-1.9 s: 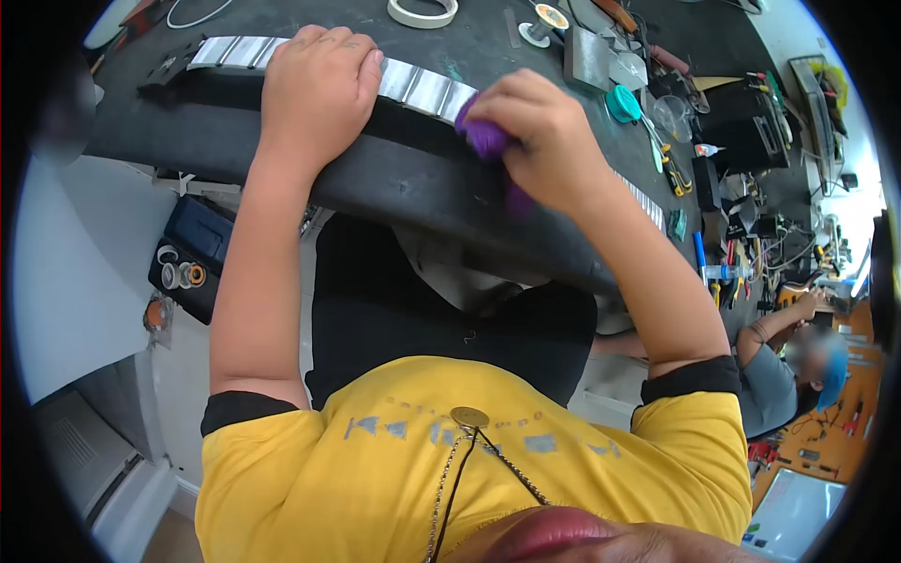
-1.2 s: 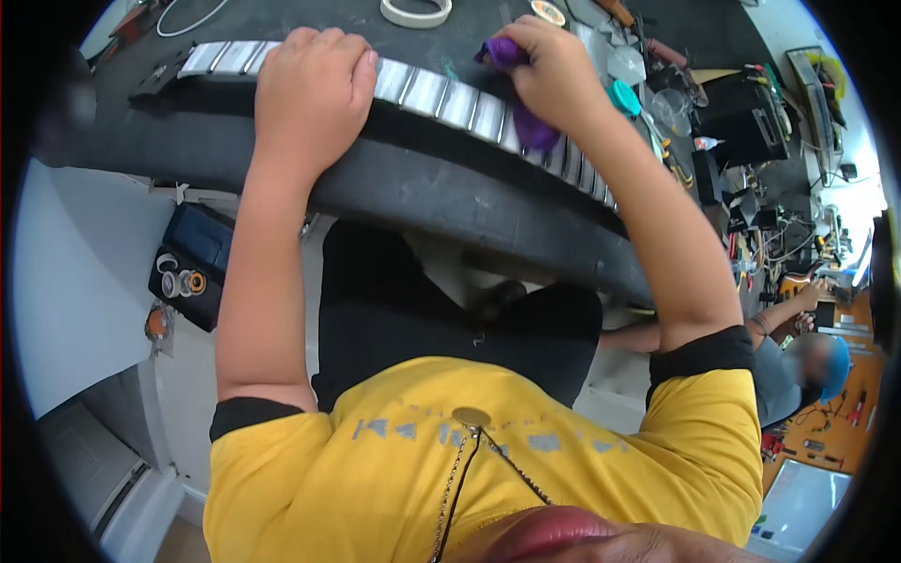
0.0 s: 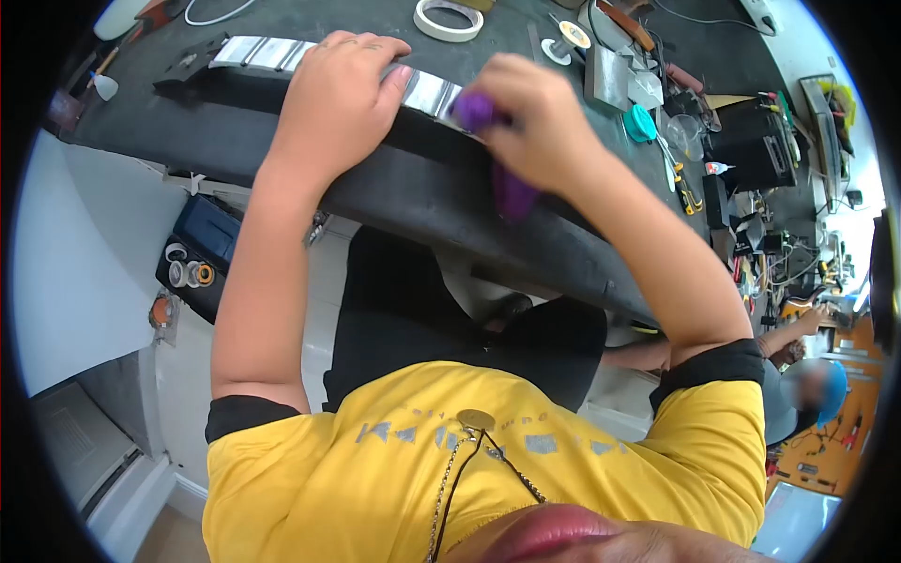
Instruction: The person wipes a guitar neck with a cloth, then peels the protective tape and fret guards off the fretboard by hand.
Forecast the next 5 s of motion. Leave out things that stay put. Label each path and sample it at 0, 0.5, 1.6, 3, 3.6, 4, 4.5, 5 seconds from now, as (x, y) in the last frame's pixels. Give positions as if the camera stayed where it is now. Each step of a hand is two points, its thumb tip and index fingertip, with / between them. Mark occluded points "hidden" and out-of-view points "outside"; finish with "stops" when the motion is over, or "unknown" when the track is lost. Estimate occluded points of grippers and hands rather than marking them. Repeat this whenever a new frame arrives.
guitar neck with taped fretboard: (443, 101) (439, 100) (418, 94) (393, 86) (389, 84) (384, 79) (379, 83) (374, 79)
purple cloth: (493, 138) (485, 130) (437, 84) (410, 100) (385, 109) (353, 110) (373, 83) (398, 54)
left hand: (399, 65)/(396, 50) (341, 45)/(337, 44) (255, 42)/(251, 47) (257, 40)/(253, 51) (253, 40)/(250, 51) (257, 40)/(252, 51) (259, 42)/(255, 51) (249, 36)/(249, 39)
right hand: (484, 120)/(468, 100) (458, 119)/(442, 97) (411, 111)/(396, 91) (389, 91)/(371, 75) (376, 84)/(369, 66) (335, 81)/(336, 66) (345, 81)/(334, 66) (353, 36)/(360, 29)

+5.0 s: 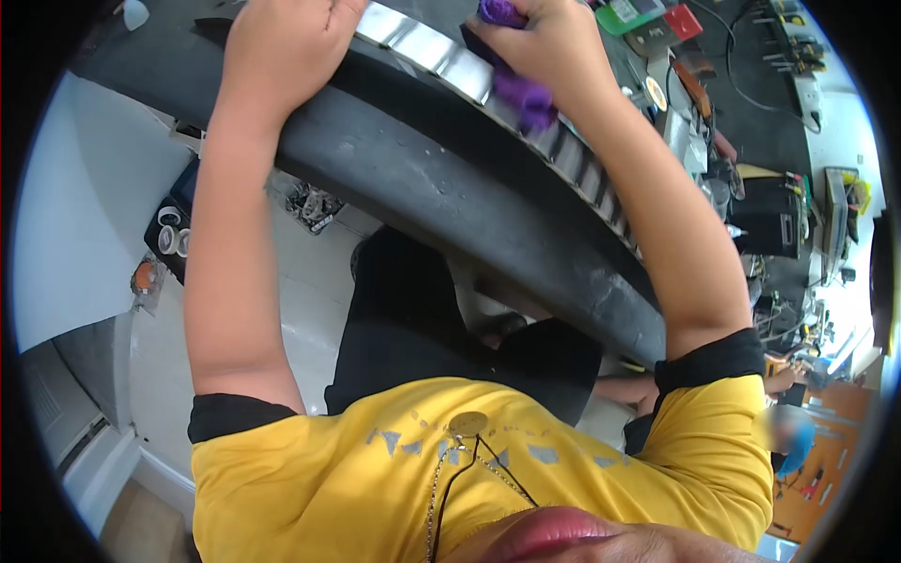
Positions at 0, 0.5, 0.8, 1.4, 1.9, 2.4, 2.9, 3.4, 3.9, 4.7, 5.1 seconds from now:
guitar neck with taped fretboard: (490, 93) (479, 91) (472, 83) (457, 79) (454, 78) (493, 89) (500, 114) (532, 150) (525, 150) (527, 163) (535, 165)
purple cloth: (518, 73) (471, 76) (433, 93) (411, 65) (420, 56) (374, 76) (393, 118) (625, 259) (669, 334) (661, 299) (608, 226)
left hand: outside outside outside outside outside outside outside outside outside (276, 17)/outside (284, 16)/outside
right hand: (474, 33)/(483, 28) (419, 40)/(410, 18) (410, 53)/(407, 35) (361, 26)/(363, 11) (371, 15)/outside (349, 43)/(352, 27) (423, 97)/(405, 81) (645, 295)/(651, 277) (686, 345)/(697, 335) (696, 312)/(707, 289) (648, 249)/(659, 224)

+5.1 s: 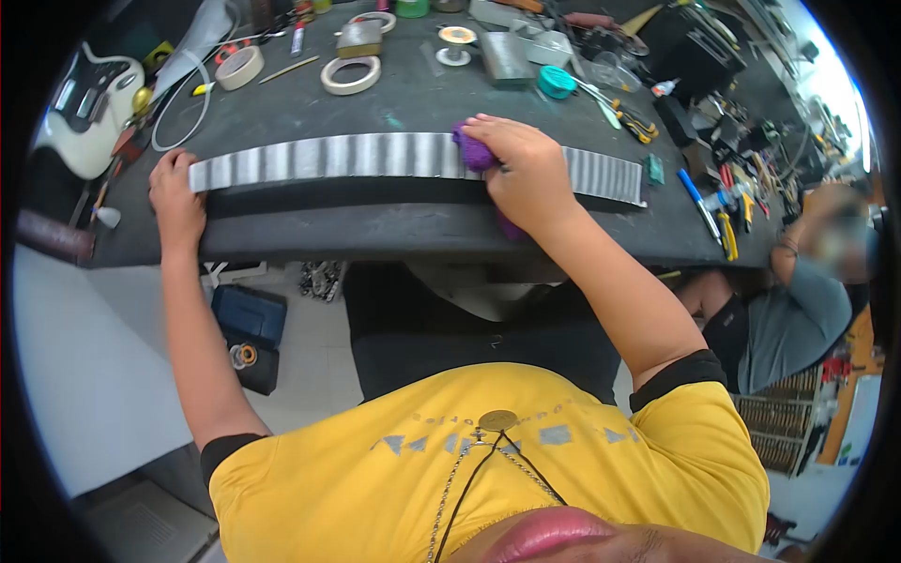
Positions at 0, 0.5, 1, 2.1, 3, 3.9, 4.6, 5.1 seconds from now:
guitar neck with taped fretboard: (408, 158) (408, 159) (405, 156) (419, 154) (409, 123) (450, 115) (459, 124) (457, 123)
purple cloth: (481, 162) (188, 195) (449, 165) (685, 127) stops
left hand: (192, 179)/(191, 159) (195, 174)/(192, 157) (191, 181)/(191, 160) (176, 185)/(172, 157) (199, 150)/(193, 136) (198, 149)/(193, 136) (195, 156)/(185, 142) (194, 154)/(185, 140)
right hand: (488, 157)/(469, 132) (206, 189)/(208, 184) (474, 160)/(438, 136) (657, 148)/(677, 114) (609, 144)/(617, 146) (644, 169)/(651, 151) (656, 176)/(658, 169) (655, 174)/(660, 168)

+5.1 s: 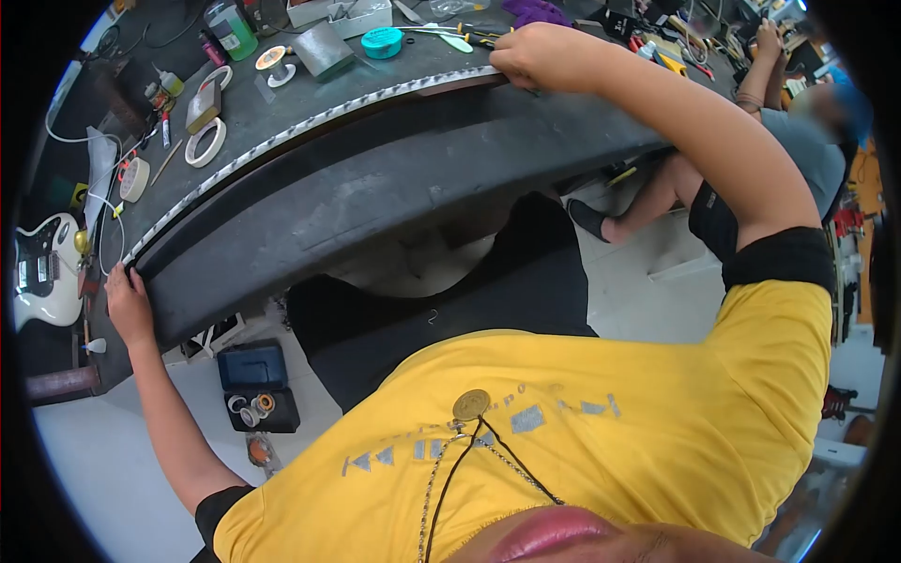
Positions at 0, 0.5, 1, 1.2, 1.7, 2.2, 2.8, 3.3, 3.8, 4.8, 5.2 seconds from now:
guitar neck with taped fretboard: (282, 142) (277, 145) (279, 145) (281, 142) (278, 145) (281, 143) (286, 143) (289, 138) (294, 137) (297, 117) (303, 114)
left hand: (129, 269)/(118, 263) (130, 269)/(118, 262) (129, 269)/(118, 262) (130, 269)/(119, 262) (129, 269)/(118, 262) (128, 270)/(118, 262) (129, 274)/(117, 266) (130, 272)/(117, 264) (133, 272)/(117, 263) (407, 68)/(404, 55) (413, 67)/(410, 55)
right hand: (516, 77)/(516, 68) (512, 73)/(506, 64) (507, 68)/(504, 59) (508, 72)/(506, 63) (501, 62)/(493, 53) (511, 69)/(505, 62) (508, 67)/(497, 55) (498, 70)/(497, 59) (495, 66)/(489, 61) (460, 50)/(463, 45) (470, 47)/(465, 45)

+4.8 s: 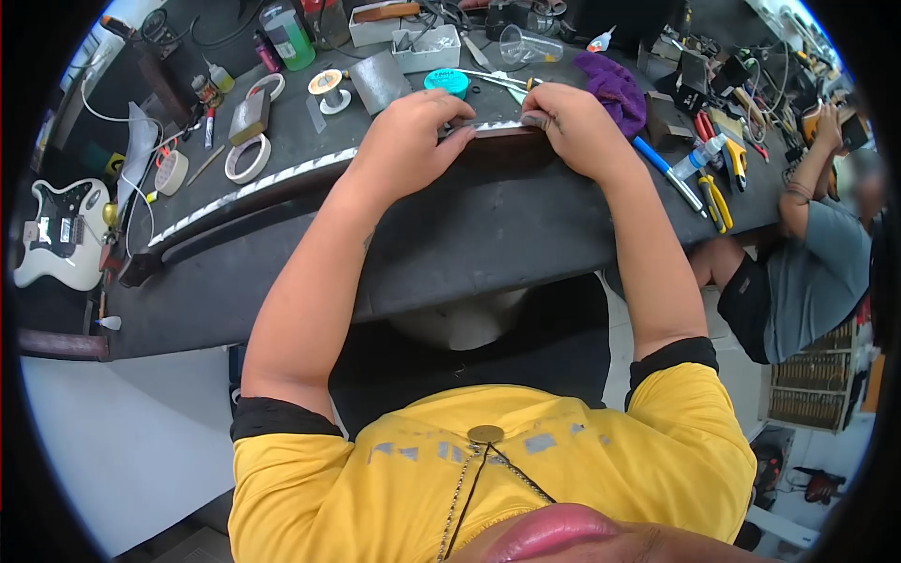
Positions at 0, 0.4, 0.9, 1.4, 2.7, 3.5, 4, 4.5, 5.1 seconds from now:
guitar neck with taped fretboard: (345, 163) (351, 162) (352, 159) (345, 164) (340, 166) (336, 173) (333, 173) (328, 173) (322, 173)
left hand: (469, 132)/(468, 116) (475, 132)/(474, 116) (496, 116)/(502, 99) (501, 123)/(501, 109) (483, 123)/(479, 119) (462, 123)/(453, 121) (434, 142)/(425, 133) (420, 149)/(419, 134) (400, 158)/(404, 129)
right hand: (527, 116)/(531, 111) (538, 114)/(533, 111) (531, 125)/(533, 116) (529, 117)/(527, 111) (508, 120)/(507, 110) (479, 126)/(484, 116) (472, 124)/(478, 120) (451, 128)/(455, 123) (429, 139)/(424, 130)

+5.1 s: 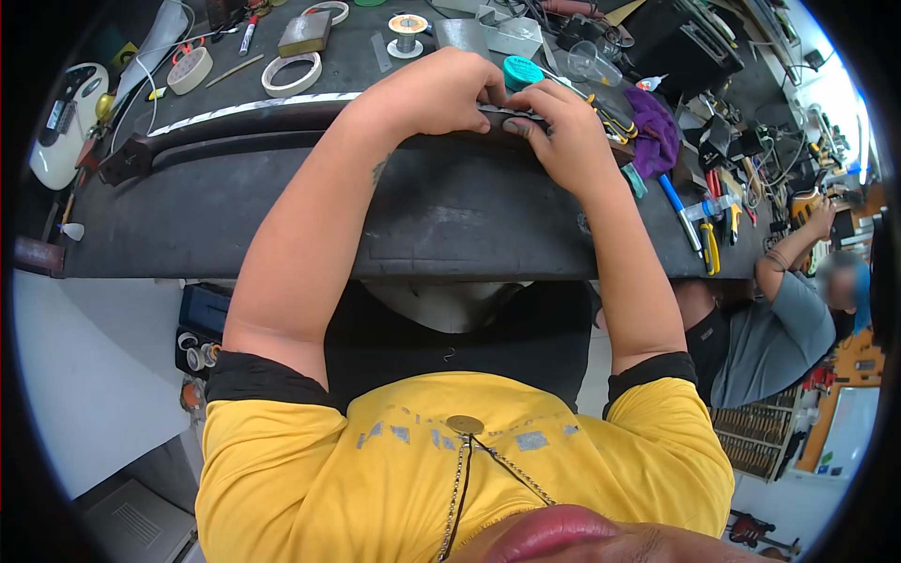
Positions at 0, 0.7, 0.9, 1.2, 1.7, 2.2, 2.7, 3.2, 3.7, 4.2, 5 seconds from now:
guitar neck with taped fretboard: (394, 110) (390, 113) (397, 114) (398, 114) (394, 115) (395, 115) (382, 115) (377, 123) (370, 119) (364, 120) (352, 120)
left hand: (482, 124)/(493, 99) (493, 110)/(489, 101) (495, 104)/(490, 98) (465, 110)/(464, 100) (422, 122)/(444, 93) (417, 132)/(444, 94) (404, 117)/(437, 88) (381, 131)/(384, 104) (372, 129)/(384, 97) (334, 131)/(333, 104) (321, 127)/(321, 100)
right hand: (519, 116)/(520, 107) (513, 111)/(516, 103) (510, 110)/(517, 109) (510, 109)/(517, 108) (488, 106)/(491, 103) (463, 107)/(467, 103) (441, 113)/(447, 105) (418, 116)/(419, 102) (408, 103)/(408, 101) (386, 108)/(394, 103) (341, 111)/(346, 104)

